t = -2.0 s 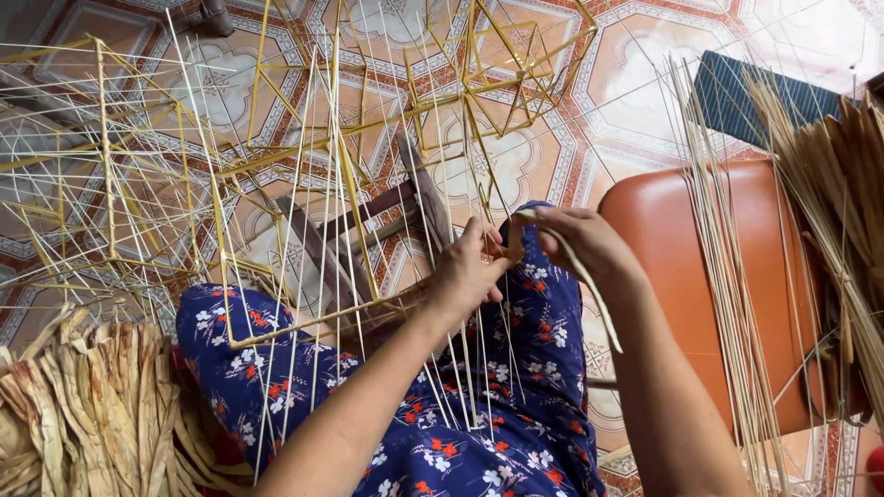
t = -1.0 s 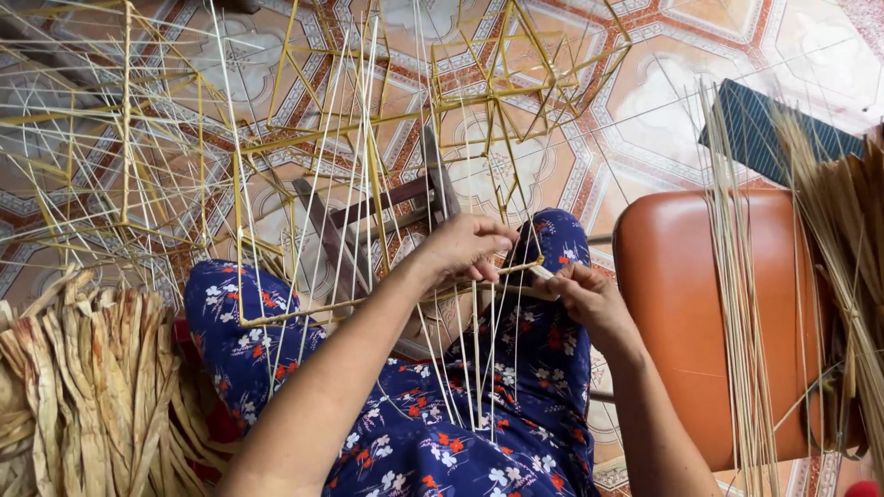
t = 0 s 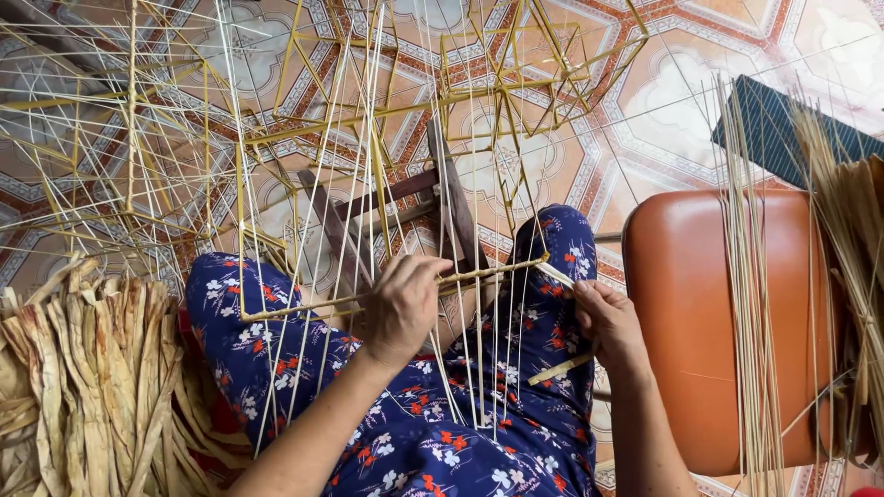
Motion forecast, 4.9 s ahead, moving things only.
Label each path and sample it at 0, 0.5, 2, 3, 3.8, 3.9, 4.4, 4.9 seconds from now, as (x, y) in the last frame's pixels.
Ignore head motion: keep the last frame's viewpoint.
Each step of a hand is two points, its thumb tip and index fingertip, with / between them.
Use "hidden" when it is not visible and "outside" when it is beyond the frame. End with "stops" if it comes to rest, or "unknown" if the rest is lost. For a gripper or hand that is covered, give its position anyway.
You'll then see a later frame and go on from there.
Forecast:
short dried fibre strip: (564, 280) (564, 286) (550, 276) (543, 250) (551, 229) (569, 238) (556, 263) hidden
left hand: (432, 272)/(445, 264) (480, 271)/(492, 254) (531, 251)/(523, 259) (526, 253)/(516, 266) (508, 217)/(502, 208) (535, 234)/(534, 226) (550, 250)/(545, 250) (539, 260)/(536, 256)
right hand: (582, 284)/(571, 296) (583, 285)/(574, 302) (555, 282)/(553, 285) (584, 230)/(577, 219) (559, 248)/(539, 244) (559, 248)/(544, 249) (586, 286)/(584, 282) (532, 272)/(541, 277)

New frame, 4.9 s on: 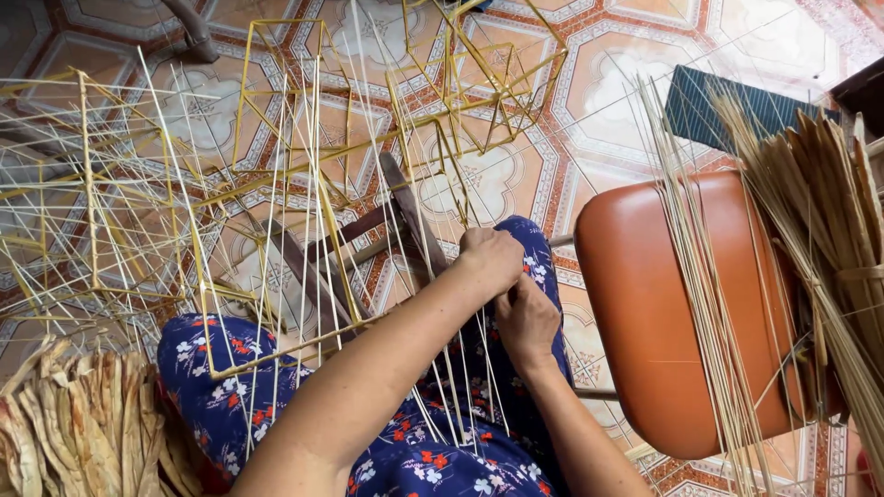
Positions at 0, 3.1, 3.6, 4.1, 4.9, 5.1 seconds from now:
yellow wire box frame with thin sticks attached: (336, 242) (139, 89) (22, 202) outside (6, 223) (6, 223)
bare yellow wire box frame: (287, 97) (287, 97) (287, 97) (287, 97) (287, 97) (234, 101)
left hand: (505, 269)/(503, 265) (20, 335)/(15, 316) (15, 269)/outside outside (344, 200)/(355, 219) (349, 212)/(359, 221)

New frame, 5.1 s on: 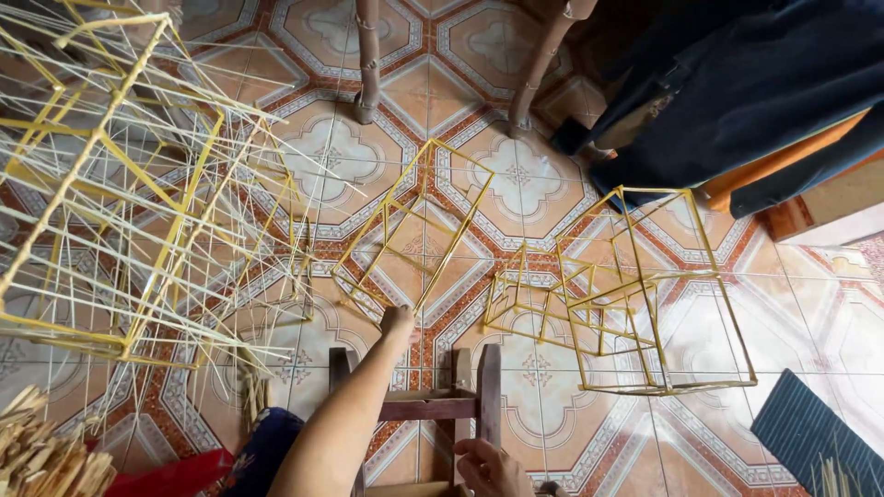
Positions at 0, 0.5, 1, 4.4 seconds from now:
bare yellow wire box frame: (414, 232) (453, 182) (476, 384) outside
left hand: (407, 304)/(410, 314) (391, 328)/(398, 310) (257, 488)/(278, 443) outside
right hand: (466, 460)/(462, 449) (487, 448)/(483, 429) outside outside

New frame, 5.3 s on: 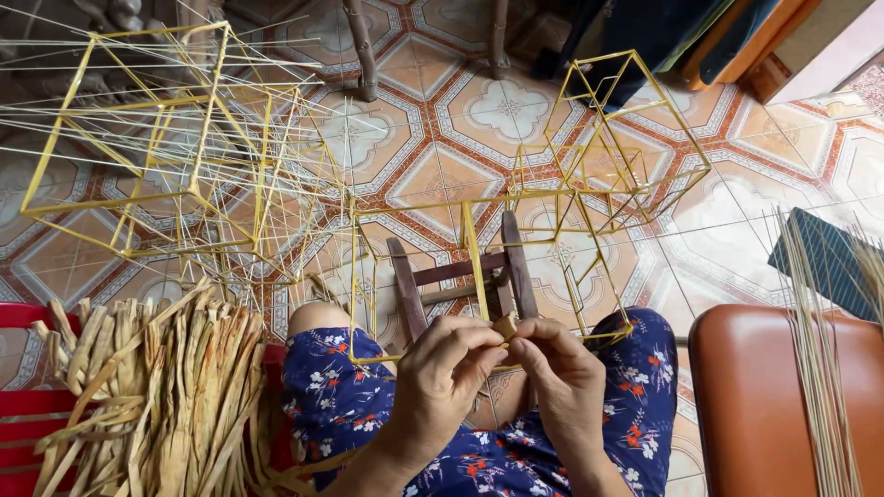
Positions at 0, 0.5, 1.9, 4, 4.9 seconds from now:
long tan dried fibre strip: (504, 329) (497, 349) (521, 363) hidden (402, 359)
long pale dried fibre strip: hidden hidden hidden (167, 431) (123, 413)
left hand: (502, 350)/(494, 336) (494, 357)/(490, 352) (492, 354)/(487, 354) (165, 387)/(156, 393) (341, 345)/(341, 324)
right hand: (519, 346)/(517, 330) (506, 353)/(512, 351) (532, 322)/(526, 319) unknown

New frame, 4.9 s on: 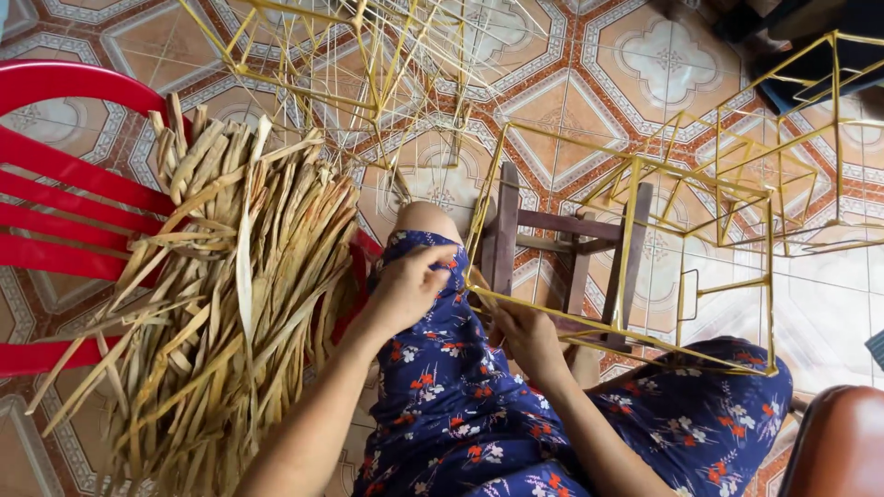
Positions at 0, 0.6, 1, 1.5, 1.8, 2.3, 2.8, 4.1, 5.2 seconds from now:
long tan dried fibre strip: (490, 304) (488, 306) (482, 342) (544, 283) (546, 165) (527, 202) (540, 191) (528, 176) (486, 209)
left hand: (446, 268)/(450, 247) (444, 286)/(450, 281) (466, 292)/(466, 284) (476, 292)/(470, 283) (477, 285)/(467, 281) (477, 278)/(472, 274) (473, 306)/(480, 284) (481, 285)/(467, 293) (460, 285)/(463, 270)
right hand: (497, 314)/(491, 328) (503, 319)/(496, 325) (490, 362)/(491, 362) (549, 254)/(527, 258) (629, 221)/(587, 215) (488, 278)/(505, 279) (497, 263)/(502, 272) (690, 164)/(659, 152) (485, 265)/(487, 259)

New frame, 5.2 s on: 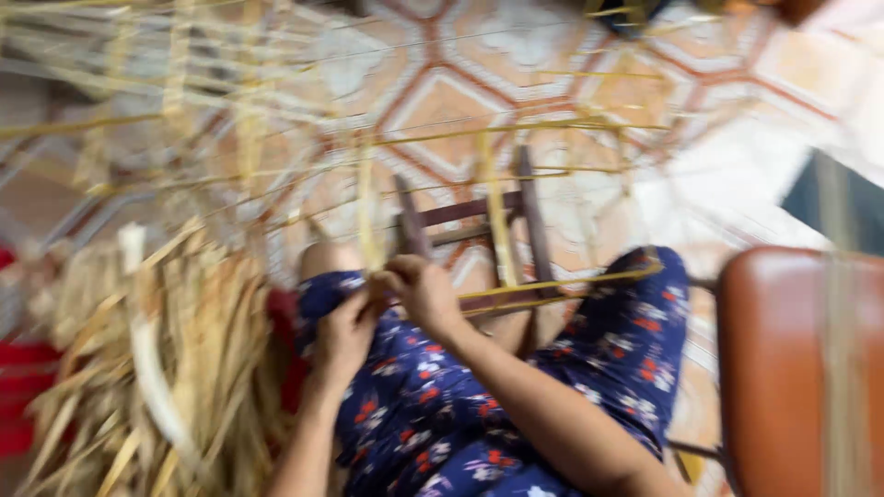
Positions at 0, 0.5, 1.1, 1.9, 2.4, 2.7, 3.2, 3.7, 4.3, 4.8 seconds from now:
bare yellow wire box frame: (497, 214) (484, 202) (481, 202) (495, 209) (504, 209) (494, 200) (495, 201) (496, 206) stops
long tan dried fibre strip: (369, 221) (356, 171) (352, 173) (350, 187) (358, 194) (348, 183) (346, 183) (347, 183) (351, 192) (392, 222)
thin pale stick: hidden hidden (841, 344) hidden hidden hidden (385, 193) (370, 224) (383, 214) (373, 285)
left hand: (372, 300)/(371, 285) (371, 282)/(369, 283) (365, 284)/(368, 285) (358, 272)/(373, 280) (372, 270)/(368, 270) (367, 267)/(367, 275) (366, 263)/(367, 264) (364, 266)/(354, 248) (371, 275)/(336, 210) (371, 284)/(380, 280)
right hand: (386, 273)/(387, 267) (820, 357)/(821, 348) (849, 397)/(850, 398) unknown

